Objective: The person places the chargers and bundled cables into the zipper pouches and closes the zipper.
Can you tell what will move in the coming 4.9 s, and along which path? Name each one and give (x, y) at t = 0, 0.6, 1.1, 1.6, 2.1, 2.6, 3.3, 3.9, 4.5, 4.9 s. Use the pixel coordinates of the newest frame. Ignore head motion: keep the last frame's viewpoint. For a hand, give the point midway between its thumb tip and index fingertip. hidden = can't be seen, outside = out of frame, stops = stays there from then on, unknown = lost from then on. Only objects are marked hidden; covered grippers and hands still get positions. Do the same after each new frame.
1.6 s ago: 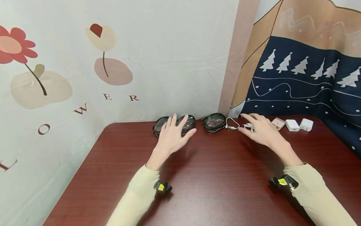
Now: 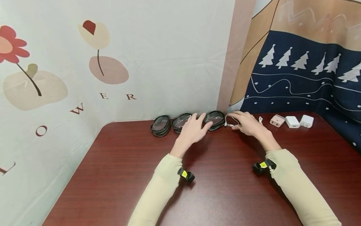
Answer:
clear zipper pouch with black trim: (214, 121) (214, 121) (214, 121) (216, 120) (215, 122) (215, 123) (212, 125) (210, 126) (206, 127) (204, 128)
right hand: (225, 121) (223, 121) (225, 122) (225, 124) (226, 128) (227, 128) (230, 130) stops

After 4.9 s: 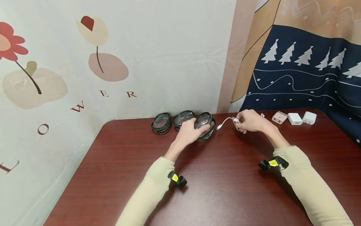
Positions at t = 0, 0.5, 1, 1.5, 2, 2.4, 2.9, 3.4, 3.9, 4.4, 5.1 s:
clear zipper pouch with black trim: (205, 126) (203, 126) (200, 126) (197, 128) (199, 131) (202, 134) (205, 137) (206, 138) (205, 137) (204, 136) (202, 135)
short white cable: (230, 120) (230, 116) (229, 114) (227, 114) (220, 119) (215, 124) (215, 133) (212, 138) (211, 141) (208, 141) (205, 142)
left hand: (199, 124) (197, 128) (193, 126) (190, 125) (193, 130) (197, 133) (199, 135) (200, 135) (200, 137) (197, 133) (196, 132)
right hand: (232, 125) (231, 122) (231, 121) (228, 121) (223, 126) (219, 129) (216, 135) (212, 139) (210, 139) (205, 143) (201, 145)

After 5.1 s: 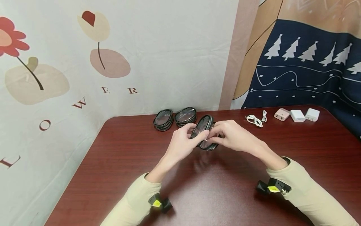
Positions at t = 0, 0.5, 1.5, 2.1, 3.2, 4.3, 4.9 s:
short white cable: (207, 139) (208, 138) (211, 133) stops
right hand: (202, 142) (205, 134) (225, 113) (239, 102) (260, 95) (276, 107) (279, 112)

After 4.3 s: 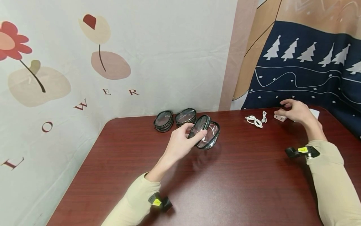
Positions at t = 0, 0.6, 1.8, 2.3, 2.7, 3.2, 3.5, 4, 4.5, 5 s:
pink charger: (280, 116) (281, 114) (281, 115) (279, 111) (277, 106) (274, 101) (271, 99) (264, 97) (256, 97) (246, 101)
right hand: (275, 107) (279, 113) (280, 114) (279, 111) (277, 106) (273, 101) (270, 98) (263, 98) (255, 99) (245, 102)

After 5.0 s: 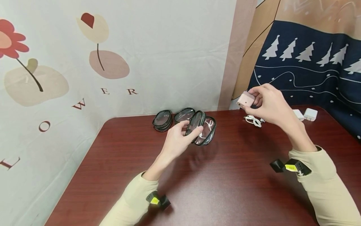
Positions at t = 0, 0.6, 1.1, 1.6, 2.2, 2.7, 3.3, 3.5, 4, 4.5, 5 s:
pink charger: (245, 100) (230, 109) (220, 117) (214, 122) (211, 129) (209, 132) (207, 134) (207, 134) (205, 132) (202, 133) (201, 130)
right hand: (244, 101) (229, 111) (218, 119) (212, 124) (206, 129) (204, 133) (201, 137) (201, 136) (200, 131) (203, 121) (202, 123)

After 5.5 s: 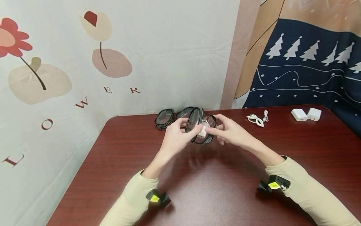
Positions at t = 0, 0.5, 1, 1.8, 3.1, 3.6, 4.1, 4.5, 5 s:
clear zipper pouch with black trim: (201, 126) (201, 128) (201, 128) (201, 129) (202, 130) (202, 134) (203, 135) (202, 133) (196, 124)
short white cable: (205, 122) hidden hidden hidden (203, 121) (202, 122) (202, 123) (200, 121) (197, 115)
pink charger: (203, 129) (200, 129) (198, 129) (198, 129) (201, 130) (201, 133) (201, 134) (200, 132) (194, 125)
left hand: (191, 123) (195, 127) (196, 130) (197, 134) (195, 126) (197, 130) (199, 134) (198, 133) (192, 123)

